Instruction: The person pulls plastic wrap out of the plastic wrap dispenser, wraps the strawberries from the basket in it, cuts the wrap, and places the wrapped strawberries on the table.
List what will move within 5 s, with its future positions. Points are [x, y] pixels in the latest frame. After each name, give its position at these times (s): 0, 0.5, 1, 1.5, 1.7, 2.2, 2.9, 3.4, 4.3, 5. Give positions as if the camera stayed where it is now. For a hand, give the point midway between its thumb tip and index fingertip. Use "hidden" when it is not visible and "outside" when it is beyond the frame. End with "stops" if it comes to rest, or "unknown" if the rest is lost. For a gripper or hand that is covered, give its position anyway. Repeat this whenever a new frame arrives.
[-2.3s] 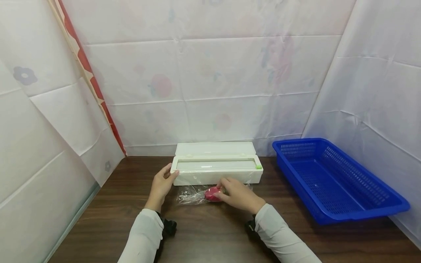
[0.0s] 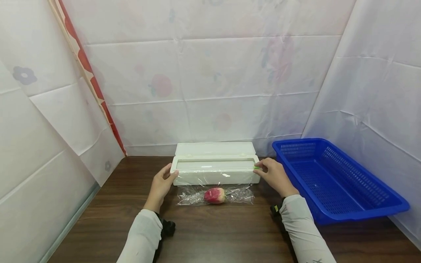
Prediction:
green sliding cutter of the wrap dispenser: [257, 168] [256, 168] [255, 168] [250, 167] [249, 167] [247, 167] [247, 167] [248, 167] [245, 167] [242, 168]
right hand: [250, 170] [249, 169] [249, 170] [246, 169] [246, 169] [244, 169] [239, 169] stops

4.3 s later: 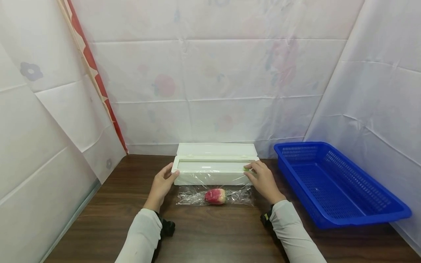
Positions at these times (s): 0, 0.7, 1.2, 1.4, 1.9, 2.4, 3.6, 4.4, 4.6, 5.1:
green sliding cutter of the wrap dispenser: [247, 169] [244, 169] [239, 169] [239, 168] [237, 169] [238, 168] [233, 168] [229, 168] stops
right hand: [239, 172] [238, 171] [235, 171] [235, 170] [232, 167] [231, 169] [228, 171] stops

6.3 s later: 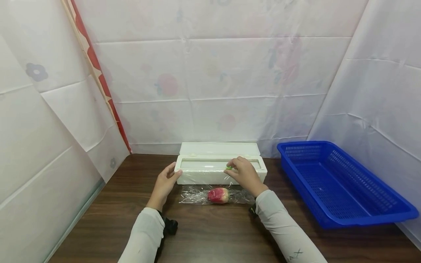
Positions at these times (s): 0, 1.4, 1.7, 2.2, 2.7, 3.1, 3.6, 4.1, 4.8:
green sliding cutter of the wrap dispenser: [229, 168] [225, 168] [224, 168] [223, 168] [222, 168] [219, 168] stops
right hand: [220, 170] [219, 171] [218, 171] [217, 171] [217, 171] [215, 170] [214, 170] [213, 169] [207, 169]

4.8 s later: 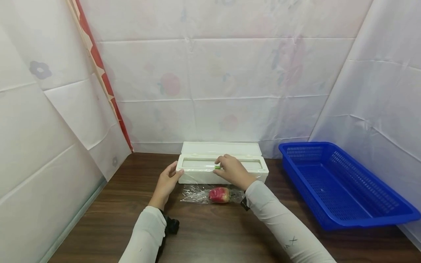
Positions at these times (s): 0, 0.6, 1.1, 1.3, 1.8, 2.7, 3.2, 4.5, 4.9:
green sliding cutter of the wrap dispenser: [218, 167] [218, 167] [216, 167] [215, 167] [213, 167] [209, 167] [208, 167] [204, 168] [204, 167]

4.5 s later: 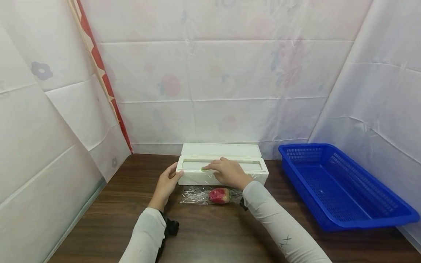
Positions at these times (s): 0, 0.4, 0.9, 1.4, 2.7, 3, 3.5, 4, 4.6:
green sliding cutter of the wrap dispenser: [204, 169] [204, 168] [204, 168] [203, 168] [197, 168] [196, 167] [194, 168] stops
right hand: [203, 172] [203, 169] [198, 171] [197, 171] [194, 170] [194, 170] [192, 169] stops

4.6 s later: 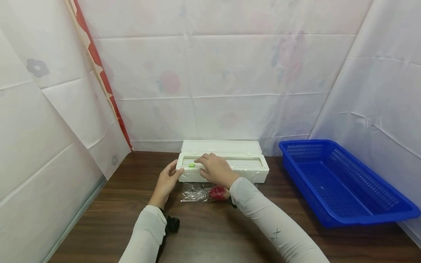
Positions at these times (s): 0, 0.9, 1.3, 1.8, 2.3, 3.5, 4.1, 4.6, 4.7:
green sliding cutter of the wrap dispenser: [191, 165] [191, 165] [190, 165] [187, 166] [186, 165] [180, 166] stops
right hand: [191, 166] [185, 168] [184, 167] [183, 167] [183, 167] [180, 168] [185, 162] [199, 159] [200, 159]

